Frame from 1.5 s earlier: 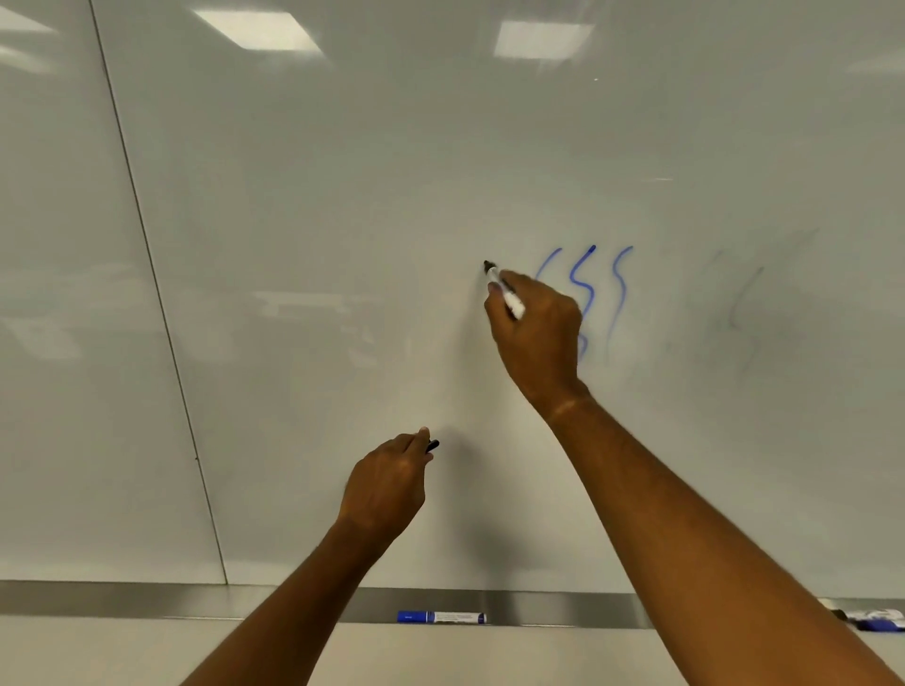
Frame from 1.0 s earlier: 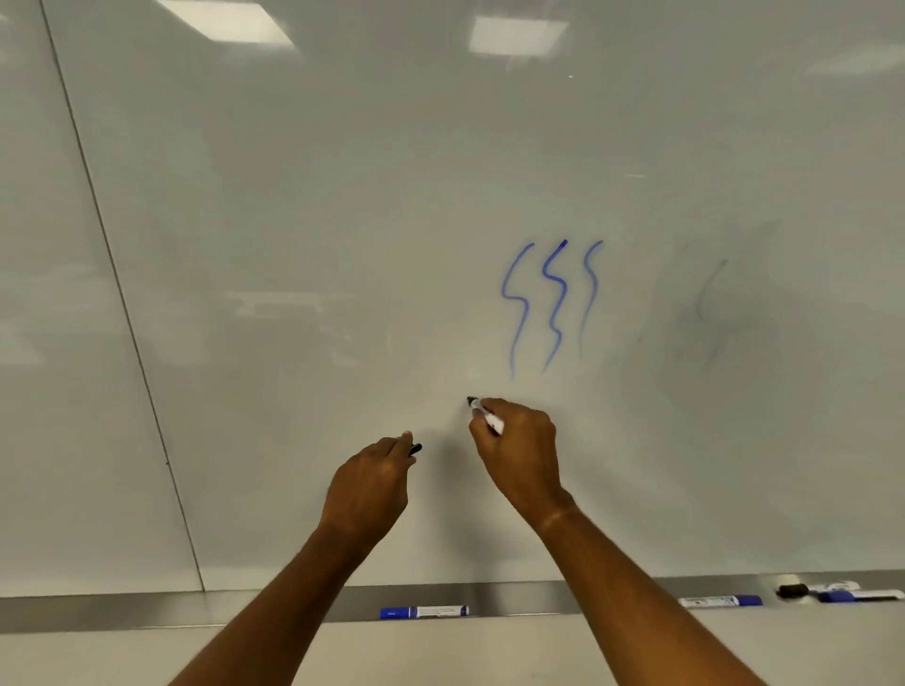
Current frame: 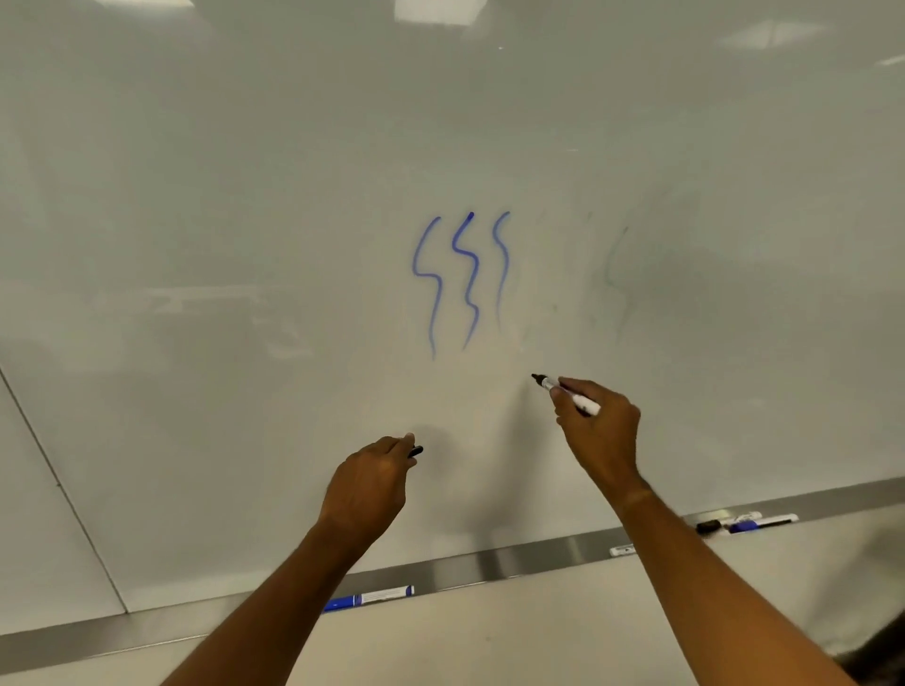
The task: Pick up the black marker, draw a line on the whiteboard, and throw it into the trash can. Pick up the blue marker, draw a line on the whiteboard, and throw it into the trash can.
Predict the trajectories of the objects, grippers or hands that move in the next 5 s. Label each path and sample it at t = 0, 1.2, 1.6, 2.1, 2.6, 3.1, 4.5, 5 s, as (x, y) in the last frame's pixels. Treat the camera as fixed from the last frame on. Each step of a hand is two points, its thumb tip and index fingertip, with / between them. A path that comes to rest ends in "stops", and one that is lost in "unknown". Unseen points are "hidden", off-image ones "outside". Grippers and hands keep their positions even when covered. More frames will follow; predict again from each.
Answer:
black marker with white barrel: (567, 395) (508, 582) (595, 632) outside outside outside hidden hidden
black marker cap: (414, 451) (473, 574) (559, 618) outside outside outside hidden hidden
left hand: (401, 485)/(406, 453) (468, 576)/(476, 567) (551, 622)/(562, 618) outside outside/(882, 646) outside/(858, 624) (862, 653)/(798, 582) (776, 599)/(717, 540)
right hand: (554, 388)/(555, 379) (525, 598)/(511, 571) (615, 652)/(596, 620) outside outside outside (869, 646)/(857, 614) (760, 572)/(746, 542)

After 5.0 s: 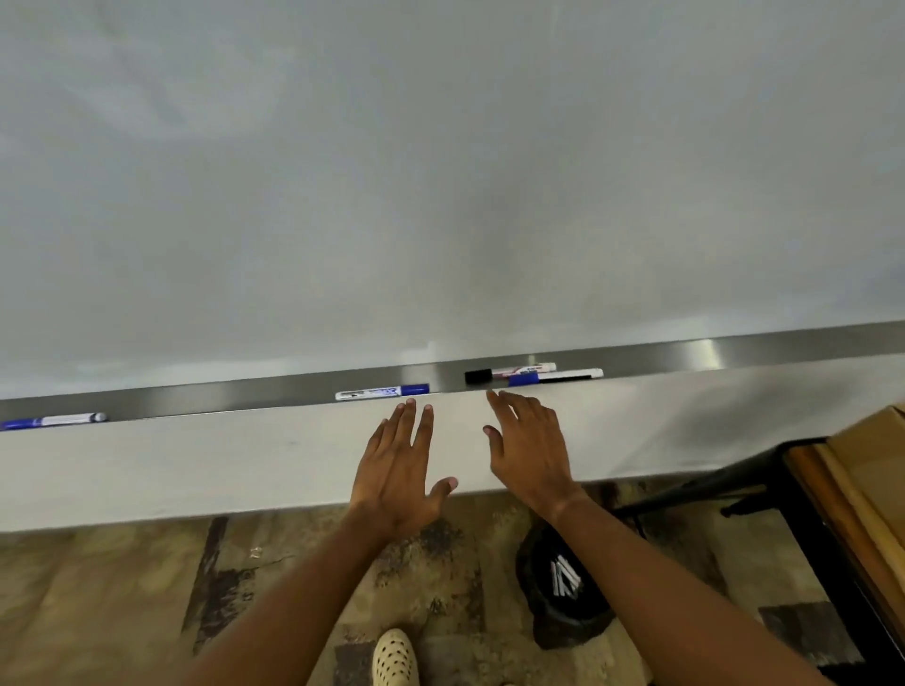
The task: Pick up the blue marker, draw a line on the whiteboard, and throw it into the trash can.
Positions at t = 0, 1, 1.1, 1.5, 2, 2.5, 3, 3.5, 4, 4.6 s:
blue marker with white barrel: (382, 392) (374, 385) (373, 384) (347, 394) (345, 463) (280, 500) (217, 490) (282, 438) (228, 392) outside
blue marker cap: (414, 389) (402, 381) (398, 378) (361, 372) (316, 468) (244, 511) (184, 494) (100, 445) (111, 387) outside
left hand: (462, 471)/(428, 400) (330, 427)/(305, 368) (333, 420)/(309, 360) (346, 423)/(334, 364) (314, 497)/(322, 445) (240, 520)/(247, 502) (172, 499)/(189, 476) (103, 455)/(101, 444) (111, 405)/(107, 386) outside
right hand: (485, 435)/(492, 401) (389, 388)/(388, 378) (380, 386)/(381, 371) (341, 387)/(347, 351) (324, 474)/(317, 432) (254, 520)/(260, 514) (194, 503)/(200, 490) (264, 443)/(268, 446) (214, 402)/(200, 390) outside

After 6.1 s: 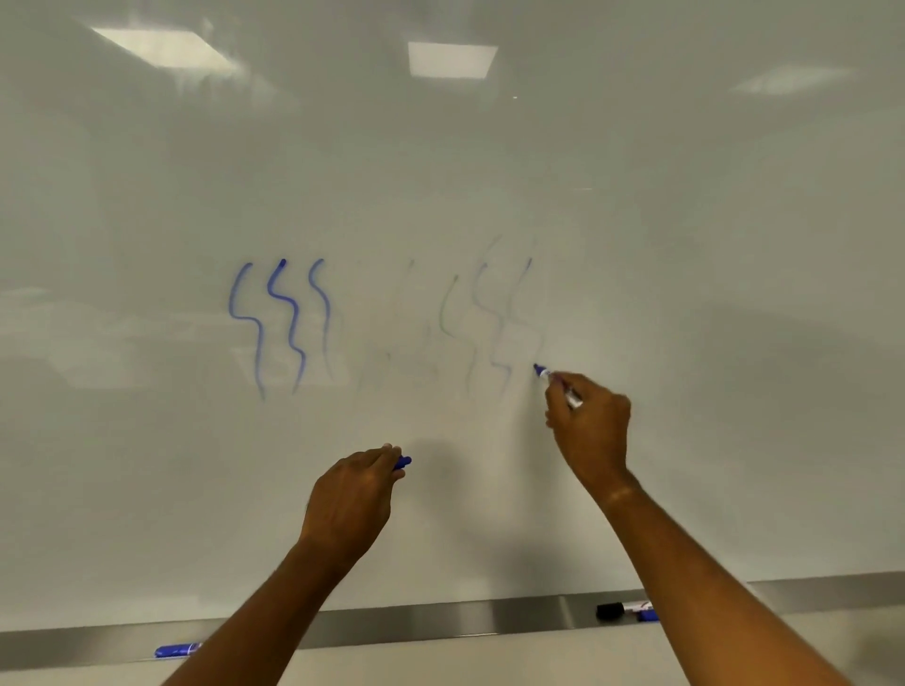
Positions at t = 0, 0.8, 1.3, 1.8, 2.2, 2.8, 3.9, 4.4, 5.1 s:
blue marker with white barrel: (561, 388) (615, 359) (587, 484) (559, 566) (561, 601) (556, 646) outside outside hidden
blue marker cap: (402, 463) (422, 473) (474, 510) (498, 561) (522, 599) (534, 643) outside outside hidden
left hand: (394, 486)/(391, 462) (413, 502)/(413, 476) (469, 531)/(468, 509) (501, 568)/(501, 547) (522, 607)/(523, 586) (537, 649)/(539, 642) outside outside outside
right hand: (560, 375)/(552, 378) (605, 353)/(598, 352) (587, 485)/(584, 470) (567, 571)/(557, 552) (574, 609)/(561, 587) (571, 658)/(562, 635) outside outside outside

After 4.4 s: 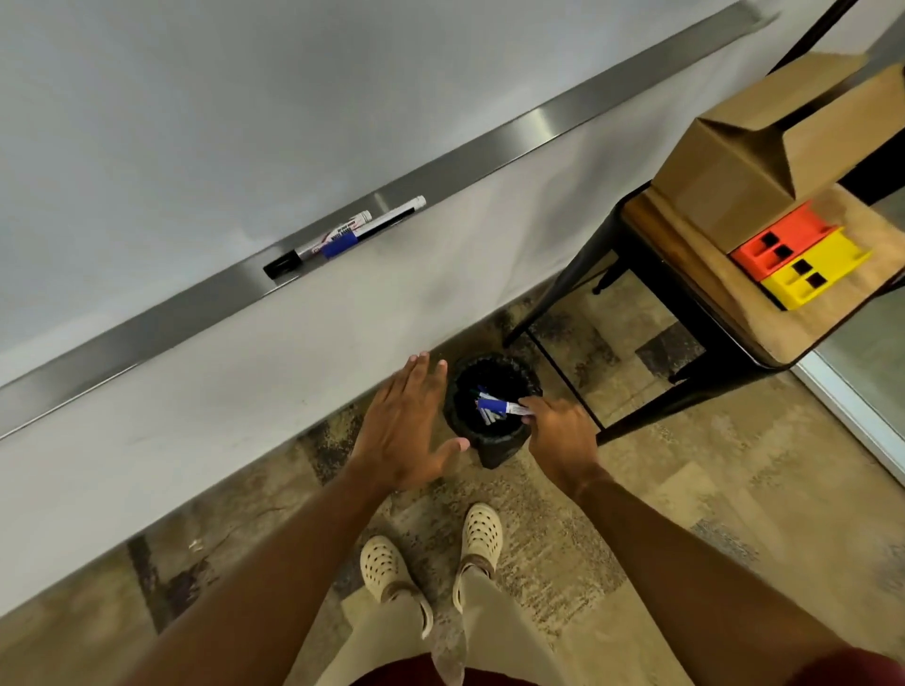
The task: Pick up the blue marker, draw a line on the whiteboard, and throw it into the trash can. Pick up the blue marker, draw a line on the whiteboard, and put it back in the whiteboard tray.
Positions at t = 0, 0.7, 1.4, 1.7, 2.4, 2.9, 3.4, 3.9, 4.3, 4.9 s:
blue marker with black barrel: (375, 226) (375, 226) (367, 232) (366, 232) (224, 304) (104, 408) (34, 528) outside outside hidden
blue marker cap: (339, 245) (339, 245) (339, 246) (336, 246) (177, 318) (75, 422) outside outside outside outside
left hand: (470, 435)/(439, 356) (448, 395)/(413, 321) (345, 367)/(297, 301) (321, 371)/(271, 303) (172, 334)/(173, 300) (70, 430)/(78, 400) outside outside outside outside
right hand: (536, 432)/(527, 411) (499, 354)/(510, 319) (400, 232)/(385, 202) (395, 223)/(384, 209) (258, 302)/(232, 276) (109, 420)/(113, 397) (64, 534)/(46, 519) outside outside unknown

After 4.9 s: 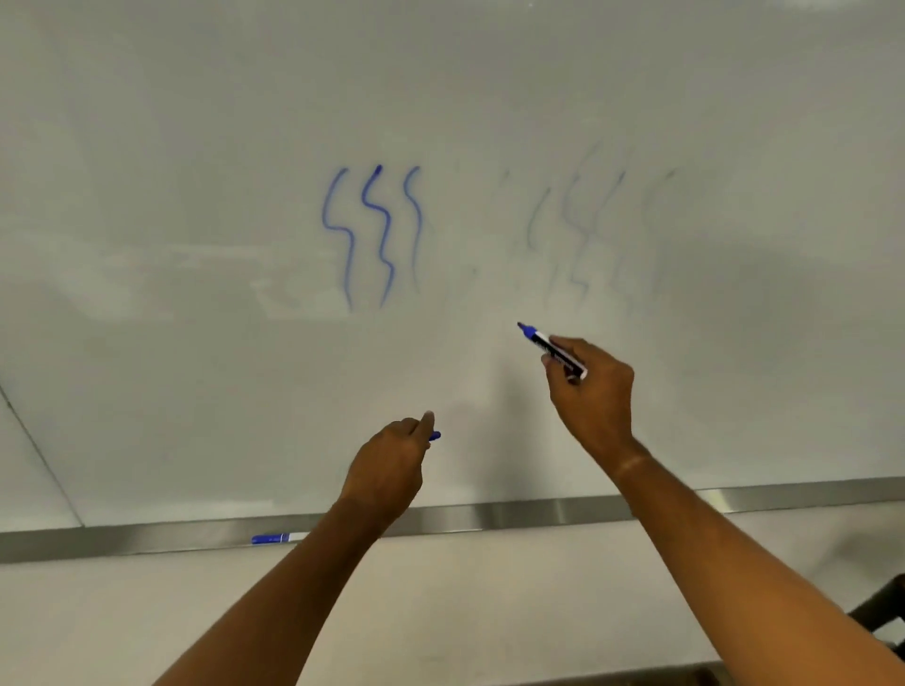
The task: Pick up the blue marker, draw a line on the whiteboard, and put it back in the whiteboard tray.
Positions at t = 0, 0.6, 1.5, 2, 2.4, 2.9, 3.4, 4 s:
blue marker with black barrel: (553, 351) (537, 204) (499, 204) (494, 289) (570, 293) (523, 421) (491, 494) (486, 527)
blue marker cap: (434, 436) (421, 367) (413, 389) (415, 394) (420, 401) (439, 445) (438, 498) (457, 531)
left hand: (409, 463)/(422, 428) (402, 391)/(409, 378) (400, 422)/(403, 402) (400, 430)/(406, 408) (408, 429)/(411, 414) (431, 467)/(433, 447) (433, 504)/(435, 488) (450, 533)/(453, 525)
right hand: (550, 357)/(552, 341) (532, 201)/(529, 207) (496, 203)/(494, 204) (490, 291)/(483, 287) (567, 293)/(564, 303) (518, 428)/(520, 413) (500, 500)/(490, 483) (498, 530)/(486, 514)

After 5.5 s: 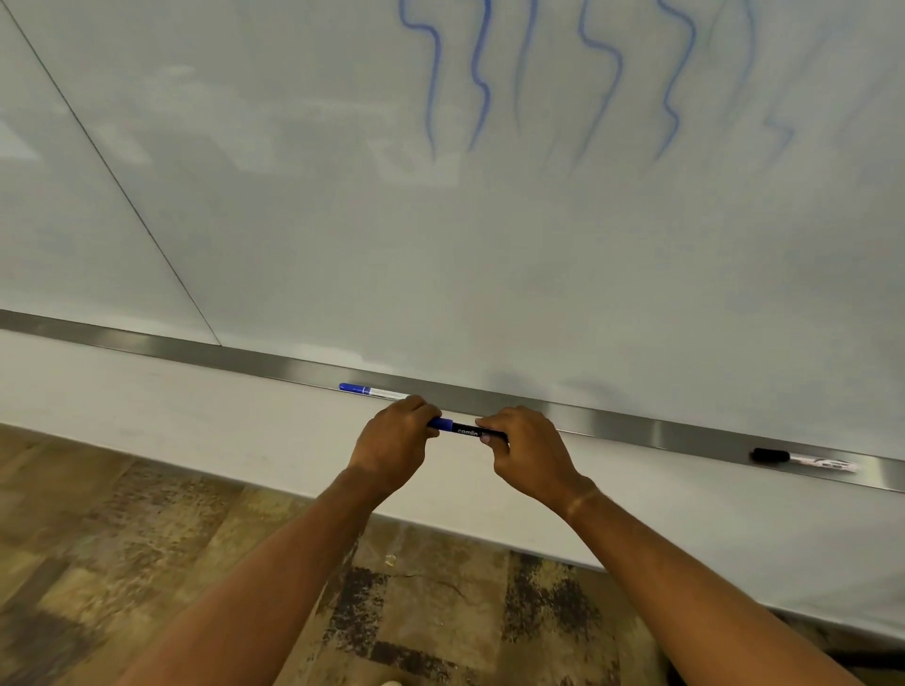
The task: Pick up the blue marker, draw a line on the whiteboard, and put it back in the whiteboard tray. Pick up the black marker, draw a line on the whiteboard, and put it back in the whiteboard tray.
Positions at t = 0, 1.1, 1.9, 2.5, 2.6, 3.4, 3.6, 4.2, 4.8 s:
blue marker with black barrel: (470, 430) (378, 383) (376, 386) (384, 387) stops
blue marker cap: (441, 424) (361, 380) (357, 382) (353, 381) (353, 381) (353, 381) (353, 381) hidden hidden
left hand: (433, 431)/(437, 419) (353, 404)/(331, 358) (352, 407)/(333, 362) (383, 408)/(376, 359) (399, 413)/(393, 360) (653, 497)/(643, 418) (739, 512)/(716, 433) (794, 508)/(764, 434) (787, 499)/(762, 434)
right hand: (485, 433)/(476, 420) (386, 386)/(383, 380) (382, 384)/(381, 384) (396, 412)/(429, 376) (415, 418)/(450, 382) (686, 496)/(736, 460) (766, 510)/(811, 472) (836, 475)/(832, 455) (836, 476)/(814, 454)

